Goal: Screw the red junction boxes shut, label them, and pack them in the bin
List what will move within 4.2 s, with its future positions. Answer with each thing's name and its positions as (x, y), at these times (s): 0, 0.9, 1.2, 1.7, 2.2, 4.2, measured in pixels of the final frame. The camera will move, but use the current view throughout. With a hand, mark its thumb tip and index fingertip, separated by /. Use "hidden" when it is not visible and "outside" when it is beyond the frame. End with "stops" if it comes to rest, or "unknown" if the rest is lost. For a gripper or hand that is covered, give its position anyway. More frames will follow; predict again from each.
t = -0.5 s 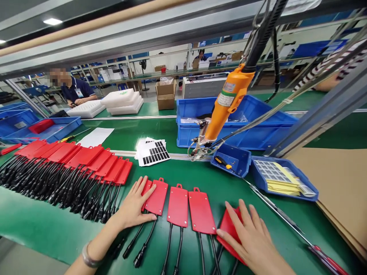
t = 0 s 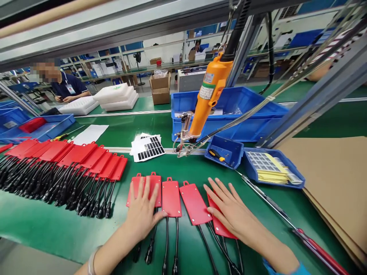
red junction box: (135, 191) (137, 192) (137, 192) (137, 192) (137, 192) (146, 189)
red junction box: (171, 199) (171, 199) (171, 199) (171, 199) (179, 193) (179, 197)
red junction box: (194, 204) (194, 204) (193, 200) (201, 200) stops
red junction box: (222, 216) (225, 216) (224, 214) (223, 208) (222, 202) hidden
left hand: (168, 213)/(161, 185) (160, 219)/(162, 196) (205, 230)/(205, 205) (191, 222)/(197, 205) (177, 209)/(176, 190) (139, 205)/(147, 192)
right hand: (206, 207)/(200, 187) (271, 227)/(271, 213) (221, 244)/(221, 217) unknown

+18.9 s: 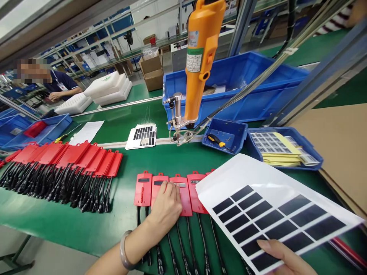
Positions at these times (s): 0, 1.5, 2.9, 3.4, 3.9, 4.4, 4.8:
white sheet of black labels: hidden (299, 213) (289, 217) (227, 196) (145, 146) (140, 139) (140, 139)
black label strip: hidden hidden (243, 211) (193, 204) (115, 182) (177, 180) (215, 178)
left hand: (174, 194)/(177, 185) (189, 183)/(193, 179) (239, 225)/(244, 209) (183, 218)/(195, 201) (113, 189)/(119, 183) (170, 183)/(177, 180) (209, 180)/(212, 178)

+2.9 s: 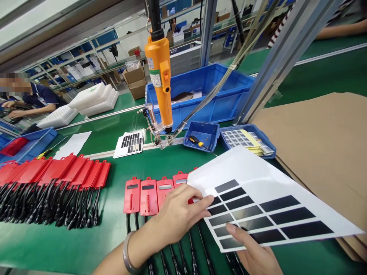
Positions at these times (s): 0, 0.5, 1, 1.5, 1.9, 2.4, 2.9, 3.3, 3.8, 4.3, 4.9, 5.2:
red junction box: (181, 184) (181, 184) (181, 184) (181, 184) (181, 184) (181, 184) (181, 184) (181, 184) (181, 184) (181, 184) (180, 198) (181, 198)
red junction box: (203, 186) (203, 186) (203, 186) (203, 186) (203, 186) (203, 186) (203, 186) (201, 193) (199, 197) (205, 187) stops
white sheet of black labels: (258, 202) (207, 192) (132, 153) (128, 147) stops
black label strip: (214, 202) (172, 202) (101, 192) (161, 182) (197, 177) (200, 177) (200, 179) (195, 182) (196, 182) (201, 176) stops
left hand: (211, 214)/(215, 199) (164, 216)/(174, 199) (98, 200)/(106, 193) (154, 186)/(161, 182) (191, 179)/(194, 177) (192, 181)/(196, 176) (200, 207)/(196, 161) (196, 193)/(189, 162) (193, 179)/(197, 181) (182, 219)/(175, 167) (173, 182)/(180, 179) (172, 187)/(175, 173)
right hand: (221, 222)/(218, 205) (182, 214)/(180, 196) (122, 168)/(120, 162) (209, 198)/(203, 187) (206, 208)/(198, 194) (208, 209)/(198, 195) (216, 196)/(210, 180) (200, 185)/(197, 175) (202, 176)/(195, 176) (206, 170)/(201, 166) (181, 179)/(179, 180) (184, 177)/(183, 183)

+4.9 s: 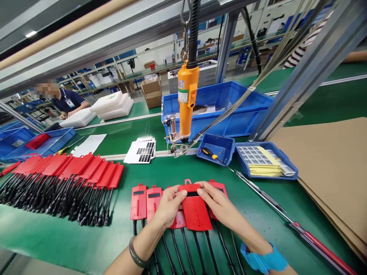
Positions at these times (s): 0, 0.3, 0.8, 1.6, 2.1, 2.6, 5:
red junction box: (175, 212) (175, 212) (176, 210) (176, 215) (183, 205) (171, 209) (171, 209)
red junction box: (196, 208) (196, 208) (188, 207) stops
left hand: (190, 190)/(194, 189) (188, 195)/(189, 182) (177, 233)/(167, 183) (169, 199)/(173, 190) (158, 233)/(149, 183) (162, 224)/(143, 180) unknown
right hand: (197, 189)/(193, 190) (199, 187)/(197, 193) (177, 189)/(174, 191) (175, 196)/(172, 190) (186, 186)/(181, 182) (160, 192)/(160, 197) unknown

